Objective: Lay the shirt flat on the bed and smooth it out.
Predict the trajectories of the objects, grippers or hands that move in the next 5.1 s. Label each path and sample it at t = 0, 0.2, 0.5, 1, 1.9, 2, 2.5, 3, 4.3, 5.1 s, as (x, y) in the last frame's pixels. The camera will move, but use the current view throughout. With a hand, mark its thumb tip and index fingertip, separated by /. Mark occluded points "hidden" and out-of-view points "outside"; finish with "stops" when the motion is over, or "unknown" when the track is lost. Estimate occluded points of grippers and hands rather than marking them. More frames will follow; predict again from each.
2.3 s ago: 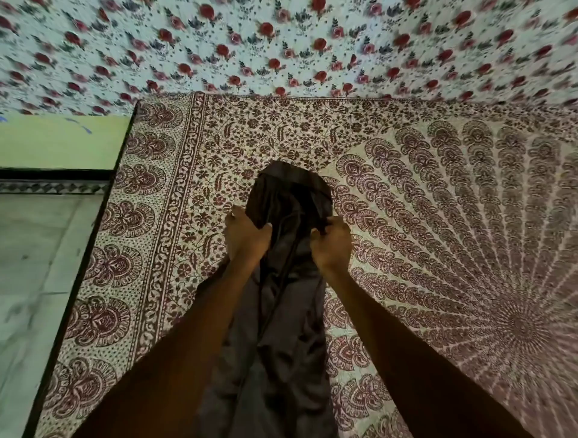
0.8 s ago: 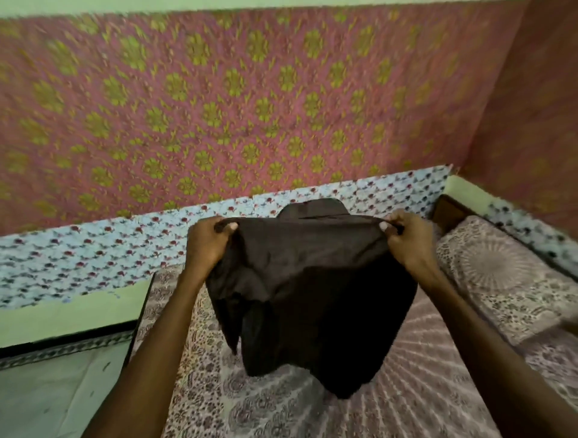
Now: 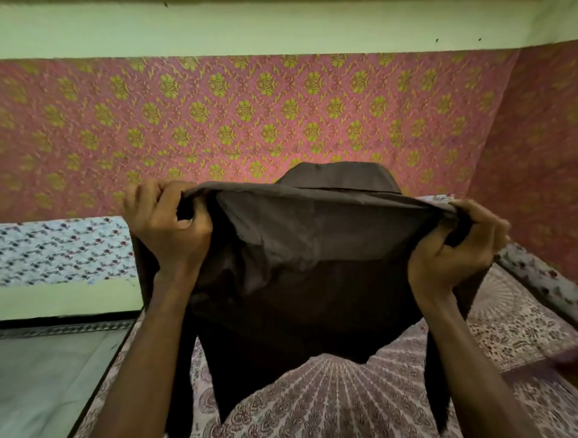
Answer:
dark brown long-sleeved shirt: (312, 294) (302, 313) (291, 341) (287, 341) (289, 332) (290, 331) (292, 332) (294, 331) (299, 342) (300, 351)
left hand: (185, 195)/(182, 197) (200, 199)/(194, 206) (224, 248)/(218, 254) (255, 292)/(251, 296) (301, 291)/(302, 289) (308, 292)/(308, 287) (315, 309)/(318, 299) (327, 312)/(329, 311) (342, 365)/(343, 358) outside/(330, 437)
right hand: (461, 212)/(456, 206) (403, 203)/(402, 200) (353, 243)/(353, 244) (327, 292)/(327, 289) (331, 309)/(338, 311) (333, 310)/(338, 313) (348, 295)/(357, 297) (366, 312)/(369, 312) (345, 388)/(352, 390) outside

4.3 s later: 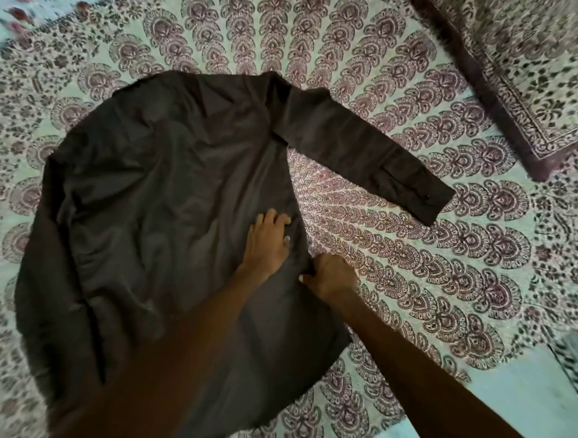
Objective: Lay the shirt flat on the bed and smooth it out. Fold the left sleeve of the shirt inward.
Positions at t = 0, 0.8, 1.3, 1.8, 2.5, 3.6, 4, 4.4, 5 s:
dark brown long-sleeved shirt: (190, 230) (196, 250) (199, 263) (197, 275) (157, 298) outside outside outside outside
left hand: (287, 236)/(288, 221) (307, 400)/(293, 361) (313, 401)/(308, 398) (116, 422)/(104, 407) (79, 417)/(75, 414) outside outside outside outside
right hand: (302, 275)/(314, 269) (340, 358)/(353, 349) (356, 363)/(372, 374) outside/(191, 426) outside/(130, 437) outside outside outside outside

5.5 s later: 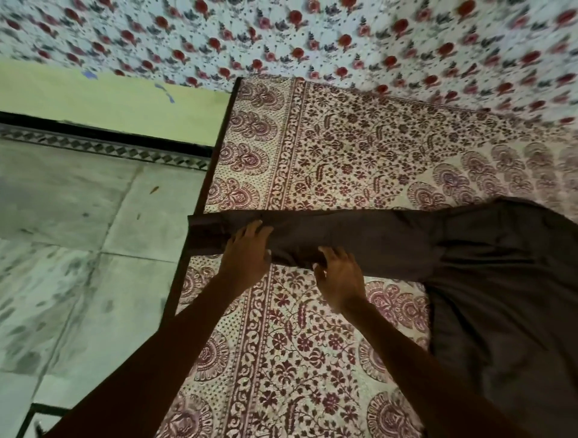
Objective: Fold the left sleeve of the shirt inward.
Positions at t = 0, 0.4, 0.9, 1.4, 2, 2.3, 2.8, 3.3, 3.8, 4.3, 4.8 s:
dark brown long-sleeved shirt: (528, 348) (565, 369) (554, 362) (523, 333) (516, 318) (522, 316) (517, 316) (513, 310) (510, 305) (518, 302) (522, 293)
left hand: (270, 249)/(271, 224) (349, 257)/(332, 241) (497, 238)/(490, 228) (514, 203)/(482, 210) (506, 202)/(484, 192) (501, 198)/(499, 176) (451, 211)/(435, 202) (430, 201)/(424, 192) (425, 183)/(420, 178) (424, 215)/(408, 194) (345, 222)/(325, 213)
right hand: (316, 262)/(321, 243) (408, 274)/(409, 255) outside (554, 218)/(553, 215) (544, 209)/(549, 206) (551, 208)/(567, 194) (511, 219)/(523, 199) (475, 203)/(471, 190) (467, 185)/(468, 174) (447, 204)/(447, 185) (390, 232)/(381, 213)

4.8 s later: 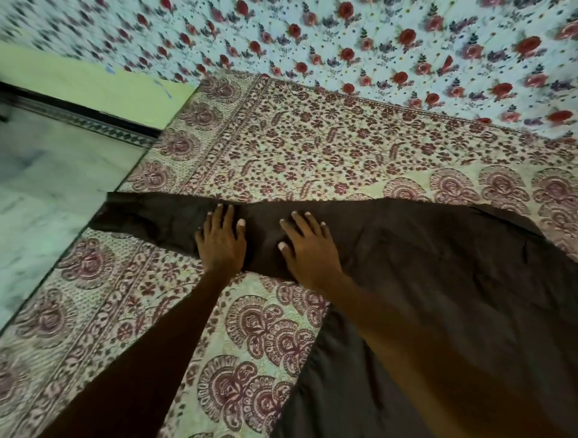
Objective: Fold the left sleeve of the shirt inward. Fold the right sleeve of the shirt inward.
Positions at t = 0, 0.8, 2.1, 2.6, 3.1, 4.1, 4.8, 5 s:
dark brown long-sleeved shirt: (447, 366) (422, 338) outside outside outside outside outside outside
left hand: (241, 220)/(228, 208) (175, 208)/(144, 197) outside outside outside outside outside outside
right hand: (282, 241)/(284, 218) (211, 235)/(230, 206) outside outside outside outside outside outside

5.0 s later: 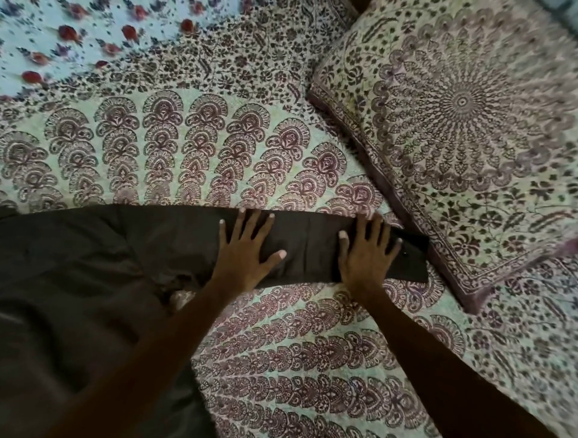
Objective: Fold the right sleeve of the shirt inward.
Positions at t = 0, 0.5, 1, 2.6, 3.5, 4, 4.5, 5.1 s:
dark brown long-sleeved shirt: (59, 375) (84, 366) (43, 398) outside outside outside outside outside
left hand: (283, 251)/(271, 216) (298, 242)/(279, 207) (267, 232)/(250, 200) outside outside unknown
right hand: (345, 232)/(363, 216) (348, 223)/(364, 204) (332, 231)/(351, 207) (104, 372)/(130, 329) outside unknown

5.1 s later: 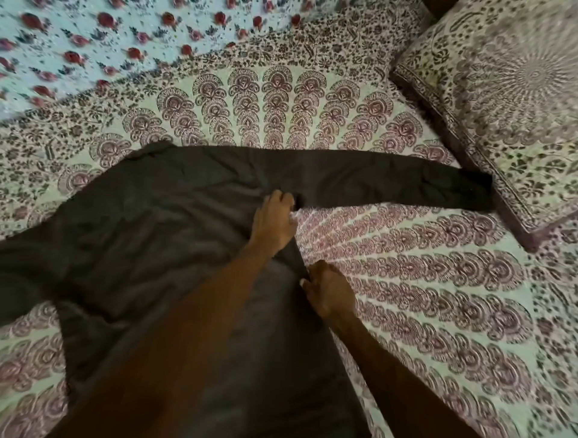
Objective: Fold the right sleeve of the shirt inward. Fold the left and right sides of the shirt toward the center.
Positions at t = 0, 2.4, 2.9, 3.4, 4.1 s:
dark brown long-sleeved shirt: (194, 303) (154, 308) (160, 306) (157, 319) (165, 285)
left hand: (294, 220)/(290, 204) (162, 180)/(141, 161) (200, 290)/(194, 274) (202, 270)/(198, 258) (225, 246)/(223, 213)
right hand: (302, 280)/(312, 274) (182, 403)/(185, 339) outside/(201, 421) (246, 338)/(245, 333) (333, 202)/(343, 185)

